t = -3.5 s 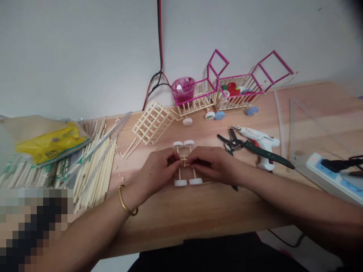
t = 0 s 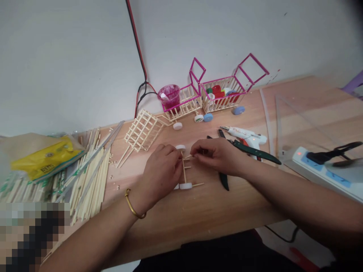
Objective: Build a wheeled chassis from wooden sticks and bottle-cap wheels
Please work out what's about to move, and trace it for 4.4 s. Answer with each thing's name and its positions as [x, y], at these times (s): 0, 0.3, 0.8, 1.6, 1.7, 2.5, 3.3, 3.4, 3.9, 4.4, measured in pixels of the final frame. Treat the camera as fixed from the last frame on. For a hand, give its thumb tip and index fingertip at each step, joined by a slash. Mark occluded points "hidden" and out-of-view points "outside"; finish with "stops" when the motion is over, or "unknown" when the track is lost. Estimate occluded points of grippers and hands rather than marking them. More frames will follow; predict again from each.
short wooden stick: [188, 156] [187, 157] [187, 154] [180, 157] [179, 157] [183, 159] [178, 158] stops
left hand: [182, 161]/[183, 160] [182, 160]/[182, 161] [184, 157]/[186, 154] [177, 157]/[177, 158] [177, 157]/[178, 159] [181, 158]/[180, 160] [176, 157]/[178, 159] stops
right hand: [198, 157]/[192, 157] [198, 156]/[192, 156] [195, 155]/[190, 156] [197, 162]/[197, 163] [198, 163]/[197, 164] [189, 161]/[188, 161] [203, 146]/[200, 146] [207, 142]/[205, 142] [219, 133]/[217, 133] [242, 124]/[235, 124]

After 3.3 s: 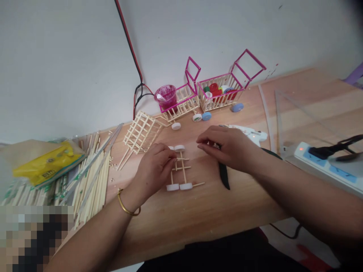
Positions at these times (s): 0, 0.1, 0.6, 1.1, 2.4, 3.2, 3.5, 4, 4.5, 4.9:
white hot glue gun: [252, 135] [252, 135] [252, 135] [252, 135] [252, 135] [251, 138] [255, 128] [242, 123] [217, 150] [210, 153]
green-handled wire cutters: [224, 174] [224, 174] [224, 174] [224, 174] [225, 145] [210, 172] stops
right hand: [201, 146]/[198, 145] [205, 141]/[203, 141] [216, 131]/[214, 132] [238, 122]/[232, 122] [243, 148]/[243, 142] [243, 149]/[261, 158] [249, 148]/[249, 146] [236, 141]/[224, 134] [221, 165]/[219, 168] [213, 168]/[207, 165]

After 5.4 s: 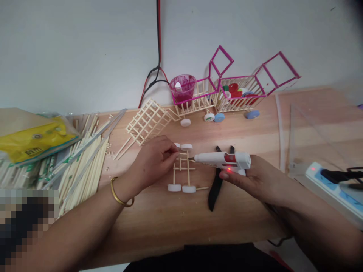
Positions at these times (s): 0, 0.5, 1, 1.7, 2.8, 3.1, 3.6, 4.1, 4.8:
white hot glue gun: [226, 160] [225, 161] [224, 162] [225, 162] [257, 129] [245, 137] stops
left hand: [177, 153]/[176, 156] [177, 152]/[176, 156] [177, 153]/[176, 157] [179, 155]/[180, 159] [180, 156]/[182, 160] [181, 158]/[181, 161] [180, 159]/[180, 161] stops
right hand: [219, 174]/[213, 170] [219, 175]/[218, 175] [217, 175]/[219, 177] [218, 176]/[214, 173] [239, 143]/[255, 137] [237, 146]/[249, 137] [237, 151]/[247, 138] stops

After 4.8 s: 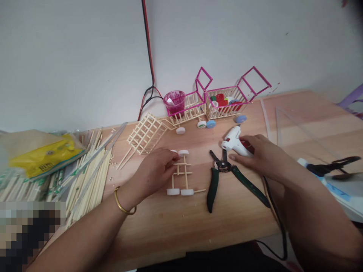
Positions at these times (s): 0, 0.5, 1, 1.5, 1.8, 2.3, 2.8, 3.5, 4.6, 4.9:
white hot glue gun: [234, 142] [242, 146] stops
short wooden stick: [200, 191] [200, 191] [200, 191] [200, 191] [199, 192] [200, 191] [200, 191] [203, 191] [177, 166] [175, 166]
short wooden stick: hidden [155, 188] [155, 188] [159, 185] [159, 176] [156, 158] [140, 167] hidden hidden hidden
left hand: [175, 165]/[179, 162] [171, 156]/[174, 155] [153, 174]/[153, 178] [155, 187]/[150, 193] [153, 179]/[148, 185] [148, 159]/[151, 158] [127, 166]/[128, 167] [152, 168]/[150, 170] [174, 168]/[176, 170] [169, 168]/[171, 171]
right hand: [231, 154]/[237, 142] [243, 147]/[249, 131] [217, 180]/[215, 178] [212, 191]/[216, 194] [208, 192]/[209, 190] [208, 175]/[207, 176] [206, 175]/[205, 175] [210, 187]/[214, 190] [213, 161]/[210, 155] [236, 155]/[239, 142]

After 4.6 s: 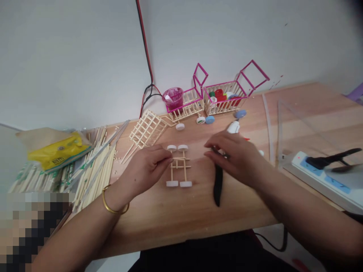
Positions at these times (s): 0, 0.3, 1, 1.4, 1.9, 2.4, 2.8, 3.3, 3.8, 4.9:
white hot glue gun: [234, 129] [236, 139] [245, 130] [221, 161] [216, 165] [216, 165] [216, 165] [216, 166] [216, 166] [229, 160]
left hand: [172, 160]/[174, 162] [167, 160]/[169, 164] [167, 163]/[169, 165] [167, 165]/[169, 166] [168, 165]/[169, 166] [168, 166]/[170, 166] [168, 166]/[170, 167] [168, 165]/[169, 166] [168, 166]/[169, 166] [169, 168]/[172, 167]
right hand: [209, 153]/[206, 148] [233, 149]/[237, 136] [237, 148]/[235, 139] [216, 174]/[222, 175] [211, 178]/[221, 178] [209, 179]/[220, 178] [209, 179]/[220, 178] [209, 177]/[219, 178] [209, 177]/[218, 178] [216, 176]/[224, 171]

